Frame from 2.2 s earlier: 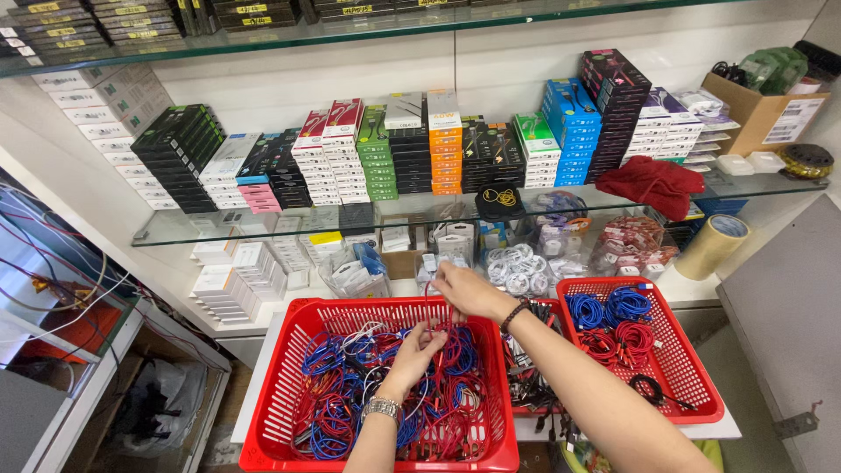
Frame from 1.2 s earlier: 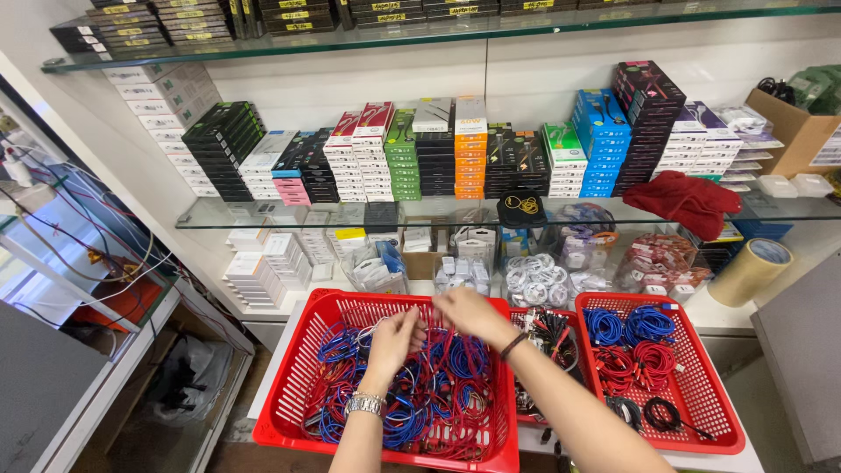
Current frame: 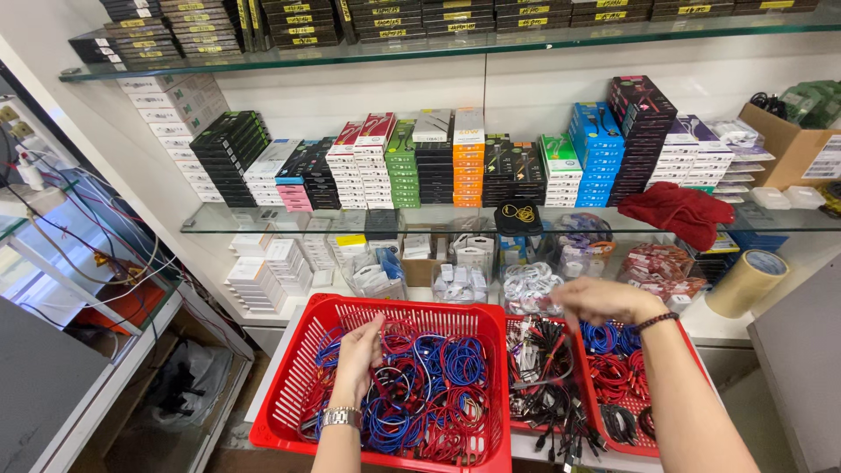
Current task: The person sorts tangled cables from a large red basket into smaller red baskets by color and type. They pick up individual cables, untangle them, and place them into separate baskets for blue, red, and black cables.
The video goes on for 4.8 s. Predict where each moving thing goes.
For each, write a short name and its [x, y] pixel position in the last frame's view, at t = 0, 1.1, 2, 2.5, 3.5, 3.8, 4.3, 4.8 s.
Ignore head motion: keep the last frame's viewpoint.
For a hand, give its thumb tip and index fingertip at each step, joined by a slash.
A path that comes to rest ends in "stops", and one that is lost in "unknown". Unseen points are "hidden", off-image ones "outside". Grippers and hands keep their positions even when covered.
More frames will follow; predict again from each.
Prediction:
red charging cable: [453, 322] [463, 315] [457, 314] [491, 323] [457, 296] [450, 303] [404, 280] [407, 305]
left hand: [378, 312]/[377, 334] [436, 329]/[450, 341] [437, 321]/[444, 322] [424, 335]/[434, 349] [440, 295]/[444, 309] [429, 299]/[436, 316] [385, 288]/[404, 296] [404, 300]/[418, 301]
right hand: [547, 293]/[539, 304] [489, 276]/[489, 289] [463, 357]/[473, 375] [559, 293]/[565, 279] [489, 305]/[477, 280] [493, 294]/[480, 259] [454, 299]/[451, 308] [424, 311]/[418, 317]

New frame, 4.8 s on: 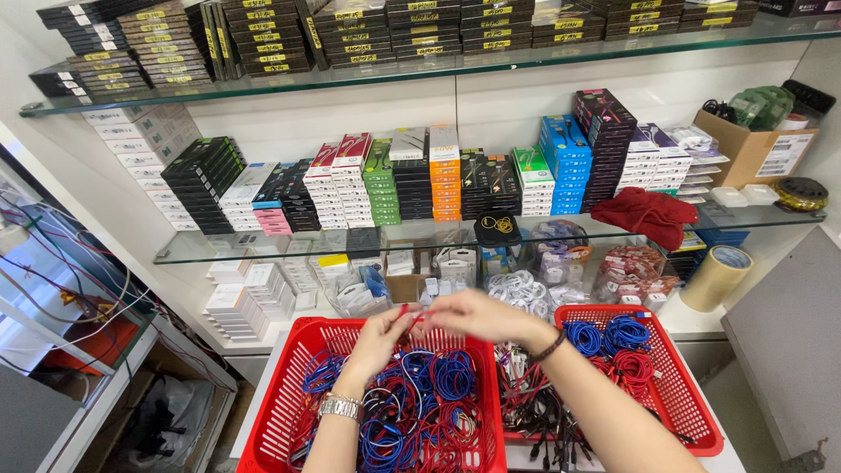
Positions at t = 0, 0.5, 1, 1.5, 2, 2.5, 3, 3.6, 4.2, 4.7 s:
red charging cable: [414, 319] [398, 311] [404, 301] [429, 295] [400, 292] [472, 282] [478, 306] [498, 353] [533, 371] [547, 361]
left hand: [409, 314]/[422, 314] [393, 298]/[412, 297] [389, 287]/[406, 291] [410, 278]/[423, 286] [443, 311]/[421, 304] [490, 292]/[499, 297] [473, 285]/[486, 307] [509, 328]/[505, 357] [551, 319]/[542, 317] [579, 347]/[577, 324]
right hand: [433, 323]/[427, 330] [419, 373]/[415, 386] [437, 347]/[429, 355] [471, 305]/[467, 314] [525, 347]/[514, 353] [499, 381]/[493, 388] [527, 329]/[516, 331] [522, 342]/[514, 332] [552, 330]/[549, 318] [580, 311]/[582, 305]

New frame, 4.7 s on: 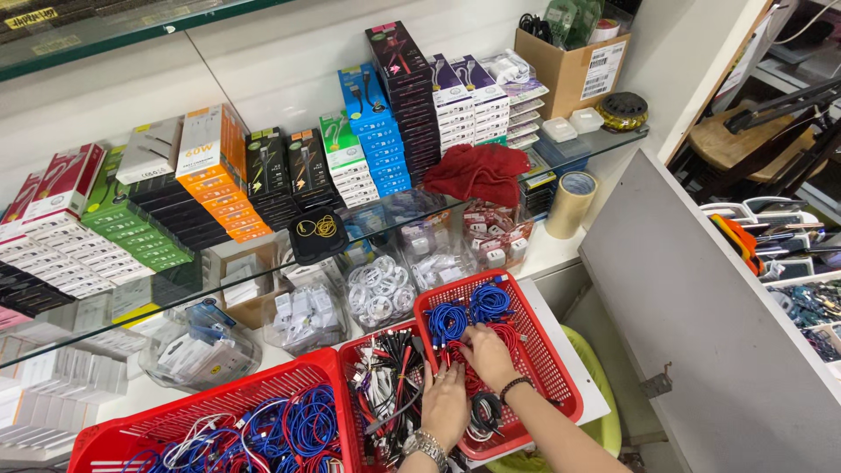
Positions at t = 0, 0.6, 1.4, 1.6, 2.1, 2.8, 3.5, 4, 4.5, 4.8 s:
red charging cable: [455, 356] [477, 350] stops
left hand: [466, 396]/[460, 362] [336, 410]/[333, 392] outside outside outside outside outside outside outside outside
right hand: [460, 346]/[462, 336] [340, 378]/[340, 367] outside outside [87, 380]/[97, 393] outside outside outside outside outside

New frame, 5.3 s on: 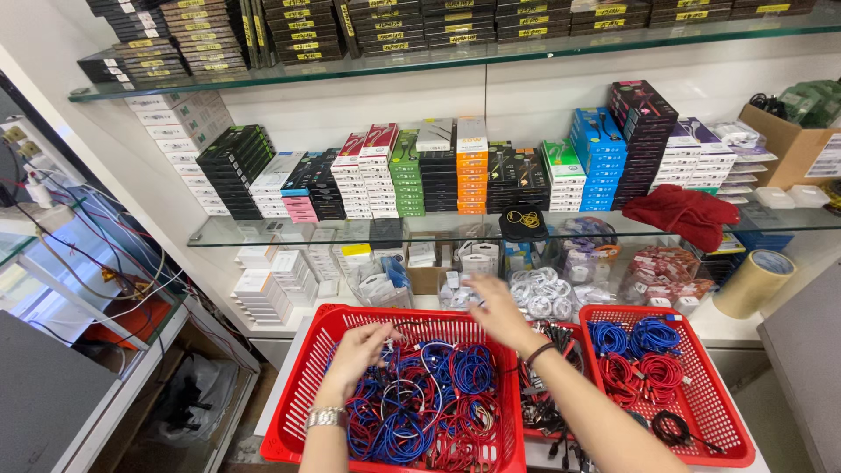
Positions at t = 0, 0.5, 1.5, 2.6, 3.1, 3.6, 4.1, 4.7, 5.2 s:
black charging cable: [418, 325] [407, 309] [385, 313] [336, 281] [417, 324] [355, 294] [413, 315] [472, 376] [541, 371]
left hand: [387, 323]/[397, 336] [392, 315]/[403, 331] [370, 311]/[388, 323] [360, 288]/[355, 285] [406, 314]/[397, 339] [375, 296]/[368, 296] [412, 300]/[426, 310] [457, 347]/[467, 368] [529, 356]/[536, 376]
right hand: [464, 299]/[460, 279] [422, 299]/[420, 301] [412, 308]/[406, 310] [454, 324]/[452, 330] [518, 257]/[517, 259] [449, 354]/[446, 354] [425, 383]/[423, 402] [486, 371]/[474, 365] [556, 365]/[548, 364]

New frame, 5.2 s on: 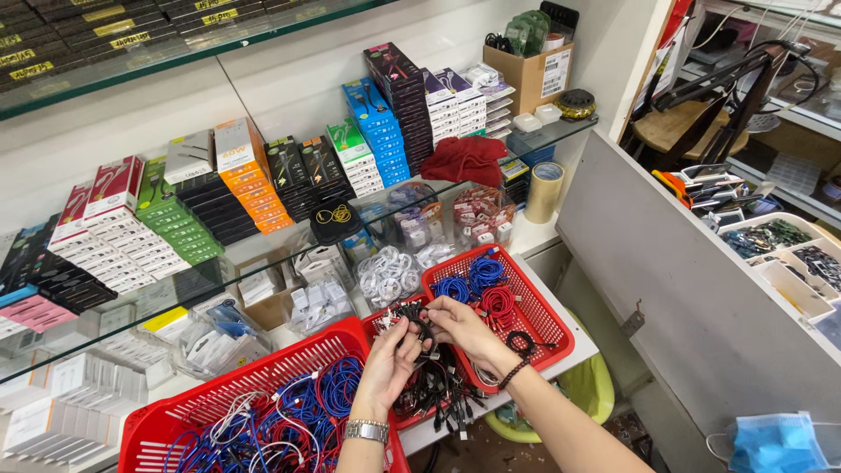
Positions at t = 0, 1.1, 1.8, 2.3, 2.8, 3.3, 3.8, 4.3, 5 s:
black charging cable: [413, 326] [414, 332] [437, 335] [495, 347] [502, 322] [491, 331] [480, 339] stops
black charging cable: hidden hidden hidden hidden hidden hidden hidden [107, 453] [115, 405]
left hand: [403, 316]/[415, 331] [405, 318]/[388, 330] [431, 333]/[439, 327] [485, 341]/[471, 321] [502, 316]/[501, 309] [417, 289]/[427, 290] [201, 388]/[217, 380] [96, 470]/[101, 462] [36, 365]/[72, 343]
right hand: [429, 311]/[423, 314] [440, 348]/[424, 316] [458, 338]/[447, 321] [497, 335]/[492, 329] [507, 308]/[501, 306] [420, 285]/[423, 283] [237, 400]/[239, 395] [106, 408]/[105, 425] [120, 458]/[140, 453]

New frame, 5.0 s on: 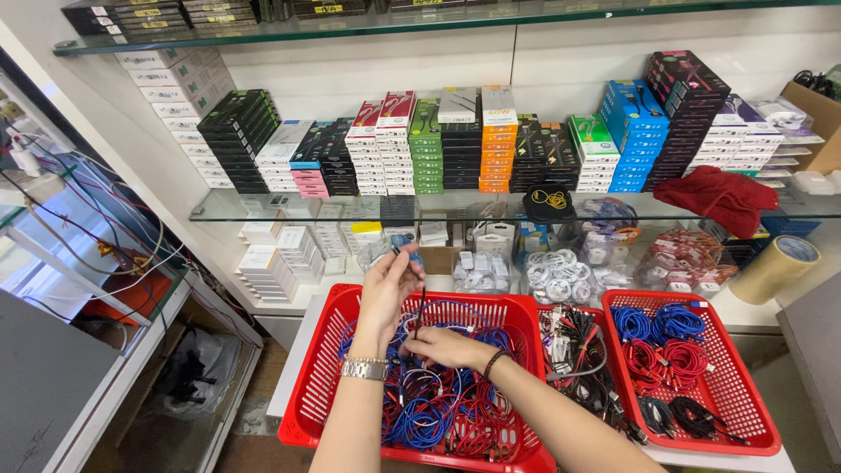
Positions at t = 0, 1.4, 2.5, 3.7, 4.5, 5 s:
black charging cable: [419, 305] [490, 275] [453, 304] [414, 277] [436, 272] [457, 329]
left hand: [403, 253]/[417, 247] [433, 319]/[437, 320] [436, 309]/[447, 320] [406, 267]/[421, 271] [421, 266]/[443, 273] [451, 321]/[457, 345]
right hand: [405, 344]/[406, 347] [517, 267]/[505, 281] [467, 301]/[462, 296] [430, 342]/[420, 354] [450, 322]/[449, 332] [483, 288]/[478, 295]

